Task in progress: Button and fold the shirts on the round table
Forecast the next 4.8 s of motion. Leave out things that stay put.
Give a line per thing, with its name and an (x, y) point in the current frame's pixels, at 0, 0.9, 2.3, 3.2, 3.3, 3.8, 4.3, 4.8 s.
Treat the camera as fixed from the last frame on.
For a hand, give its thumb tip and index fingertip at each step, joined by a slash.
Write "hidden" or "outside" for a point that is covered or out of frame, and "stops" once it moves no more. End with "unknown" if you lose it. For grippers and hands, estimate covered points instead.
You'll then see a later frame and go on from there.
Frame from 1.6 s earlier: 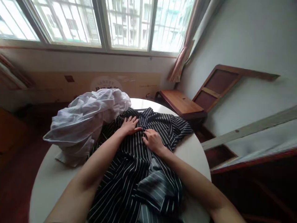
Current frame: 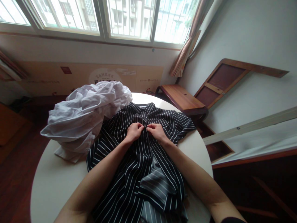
left hand: (143, 127)/(143, 128) (144, 125)/(144, 127) (145, 145)/(143, 131) (145, 137)/(143, 136) (145, 137)/(144, 136) (145, 135)/(146, 136) stops
right hand: (146, 129)/(145, 128) (145, 128)/(145, 129) (147, 147)/(148, 132) (152, 138)/(150, 137) (152, 137)/(150, 136) (151, 134)/(150, 134) (150, 135)/(148, 134) (150, 136)/(147, 134)

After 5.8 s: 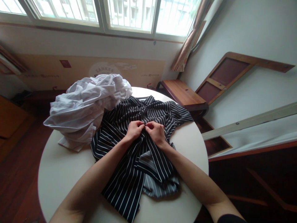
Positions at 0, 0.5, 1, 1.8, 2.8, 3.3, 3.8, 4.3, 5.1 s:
black shirt with white stripes: (139, 141) (139, 141) (140, 140) (140, 139) (143, 143) (142, 142) (144, 135) (147, 157) (146, 146)
left hand: (144, 125)/(145, 127) (143, 124)/(145, 124) (142, 124)/(141, 122) (131, 138)/(132, 131) (140, 207)/(140, 208) (106, 178)/(117, 176) (82, 154)/(80, 151) outside/(85, 216) (140, 123)/(138, 113)
right hand: (147, 126)/(145, 126) (146, 125)/(147, 126) (154, 124)/(151, 121) (149, 139)/(148, 128) outside (184, 173)/(178, 155) (194, 150)/(197, 153) outside/(225, 222) (154, 118)/(155, 111)

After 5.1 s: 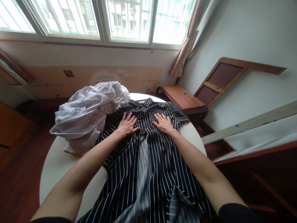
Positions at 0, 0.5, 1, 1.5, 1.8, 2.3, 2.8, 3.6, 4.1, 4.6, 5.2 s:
left hand: (139, 127)/(137, 118) (142, 139)/(135, 137) (150, 154)/(148, 153) (142, 136)/(140, 123) (139, 133)/(138, 121) (143, 136)/(143, 134) (145, 135)/(144, 134) (144, 132)/(144, 134) (144, 131)/(144, 134) (144, 132)/(144, 134) (143, 130)/(145, 132)
right hand: (153, 122)/(154, 116) (149, 136)/(150, 135) (152, 141)/(152, 141) (150, 126)/(151, 119) (148, 123)/(150, 118) (145, 136)/(147, 134) (153, 133)/(151, 132) (147, 132)/(147, 131) (147, 133)/(146, 131) (146, 132)/(145, 131) (145, 131)/(144, 133)

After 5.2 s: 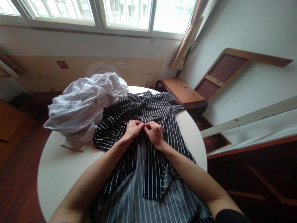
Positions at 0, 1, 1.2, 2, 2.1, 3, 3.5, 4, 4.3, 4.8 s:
black shirt with white stripes: (142, 142) (143, 142) (142, 142) (144, 147) (144, 149) (145, 145) (146, 145) stops
left hand: (143, 124)/(144, 126) (143, 123)/(144, 125) (142, 122)/(143, 123) (112, 180)/(109, 186) (117, 194)/(113, 198) (136, 132)/(137, 121) (142, 140)/(147, 131) (138, 170)/(147, 153) (140, 166)/(142, 150) (144, 159)/(140, 161)
right hand: (145, 126)/(143, 127) (146, 124)/(145, 125) (147, 125)/(146, 124) (171, 181)/(171, 186) (174, 196)/(174, 201) (148, 125)/(148, 116) (149, 129)/(146, 124) (149, 138)/(147, 127) (150, 139)/(148, 129) (151, 149)/(149, 145)

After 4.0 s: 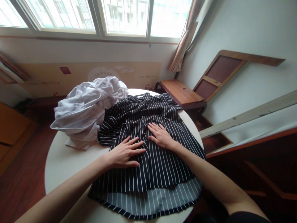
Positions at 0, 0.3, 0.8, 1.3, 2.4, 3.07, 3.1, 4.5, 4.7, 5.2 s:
left hand: (139, 166)/(147, 150) (140, 162)/(142, 148) (144, 155)/(140, 157) (143, 150)/(139, 152) (146, 144)/(145, 144) (146, 135)/(145, 138) (145, 135)/(145, 137) (145, 136)/(144, 139) stops
right hand: (149, 137)/(147, 127) (150, 137)/(148, 128) (151, 147)/(149, 143) (144, 144)/(145, 140) (151, 144)/(154, 144) (151, 138)/(151, 135) (151, 138)/(151, 135) (147, 137)/(148, 135) (147, 137)/(148, 134) (146, 137)/(145, 134)

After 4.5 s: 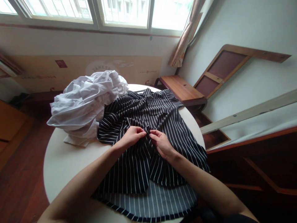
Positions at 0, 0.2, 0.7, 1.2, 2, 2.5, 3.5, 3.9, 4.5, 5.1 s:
black shirt with white stripes: (148, 142) (148, 143) (148, 143) (148, 143) (148, 143) (148, 142) (147, 138) (149, 135) (150, 130) (152, 130)
left hand: (147, 134)/(145, 137) (147, 134)/(145, 137) (146, 134)/(145, 137) (148, 130)/(147, 136) (148, 131)/(147, 134) (146, 133)/(145, 136) (131, 108)/(127, 104) (122, 88)/(120, 89) (141, 108)/(139, 99) (128, 149)/(135, 147)
right hand: (149, 135)/(149, 132) (149, 134)/(149, 132) (148, 135)/(146, 131) (149, 137)/(143, 136) (149, 131)/(148, 133) (151, 132)/(149, 134) (160, 104)/(165, 99) (168, 92)/(168, 91) (154, 103)/(153, 97) (168, 146)/(163, 147)

